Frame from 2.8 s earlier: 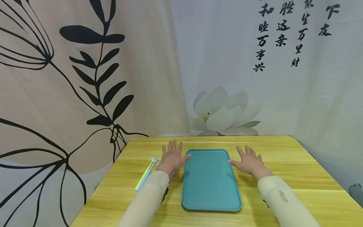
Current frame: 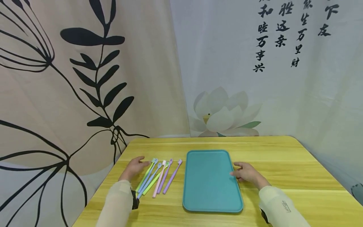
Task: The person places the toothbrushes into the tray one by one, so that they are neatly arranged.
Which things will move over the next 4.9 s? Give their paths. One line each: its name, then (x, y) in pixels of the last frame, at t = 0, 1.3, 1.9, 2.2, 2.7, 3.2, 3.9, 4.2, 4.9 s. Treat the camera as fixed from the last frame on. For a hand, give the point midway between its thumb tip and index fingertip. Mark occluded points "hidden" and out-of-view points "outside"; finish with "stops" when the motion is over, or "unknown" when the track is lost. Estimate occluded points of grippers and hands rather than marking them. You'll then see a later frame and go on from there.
lime green toothbrush: (145, 176) (145, 176) (145, 176) (145, 176) (145, 175) (144, 175) (143, 171) (141, 170) (162, 155)
left hand: (144, 159) (142, 167) (142, 170) (143, 170) (144, 171) (144, 171) (142, 169) (139, 166) (161, 152)

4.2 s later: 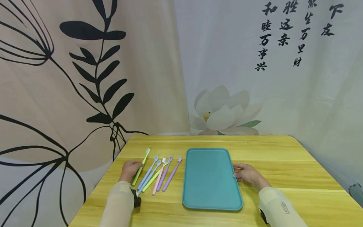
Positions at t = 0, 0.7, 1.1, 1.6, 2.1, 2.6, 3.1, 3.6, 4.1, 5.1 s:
lime green toothbrush: (141, 167) (162, 152) (176, 153) (193, 154) (206, 158) (217, 166) (222, 171) (224, 176) stops
left hand: (139, 164) (161, 149) (175, 150) (191, 151) (205, 155) (215, 162) (220, 167) (221, 174) (221, 173) (206, 158)

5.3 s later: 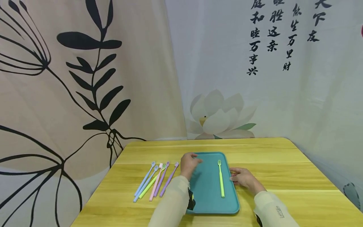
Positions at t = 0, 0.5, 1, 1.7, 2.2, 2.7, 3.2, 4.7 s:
left hand: (197, 158) (177, 150) (160, 149) (145, 156) (143, 162) (142, 167) (142, 170) (144, 173)

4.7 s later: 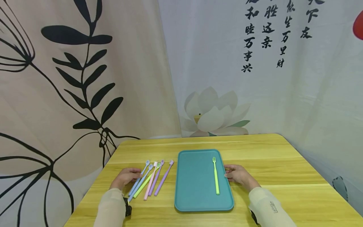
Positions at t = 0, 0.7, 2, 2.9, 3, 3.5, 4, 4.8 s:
light blue toothbrush: (138, 178) (138, 178) (140, 177) (136, 171) (136, 170) (140, 163) (146, 159) (157, 156)
left hand: (138, 173) (138, 173) (139, 173) (135, 167) (135, 166) (139, 159) (145, 156) (156, 152)

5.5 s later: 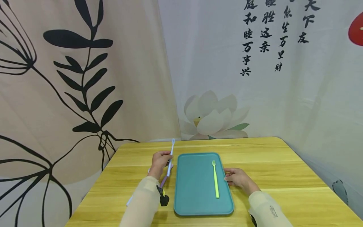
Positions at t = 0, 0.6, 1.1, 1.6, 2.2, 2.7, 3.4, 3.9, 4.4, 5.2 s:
light blue toothbrush: (171, 158) (182, 160) (190, 162) (198, 167) (203, 171) (207, 175) (209, 178) stops
left hand: (169, 154) (180, 156) (189, 158) (196, 163) (201, 168) (204, 171) (207, 174) (207, 176) (207, 174) (202, 167)

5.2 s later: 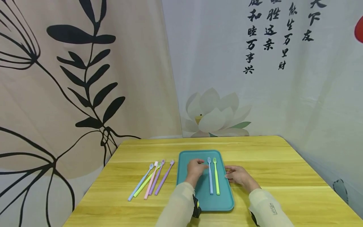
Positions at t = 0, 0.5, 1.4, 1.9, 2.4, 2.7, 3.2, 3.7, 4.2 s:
left hand: (203, 164) (198, 157) (177, 143) (163, 137) (152, 141) (146, 147) (142, 159) (139, 169) (141, 173)

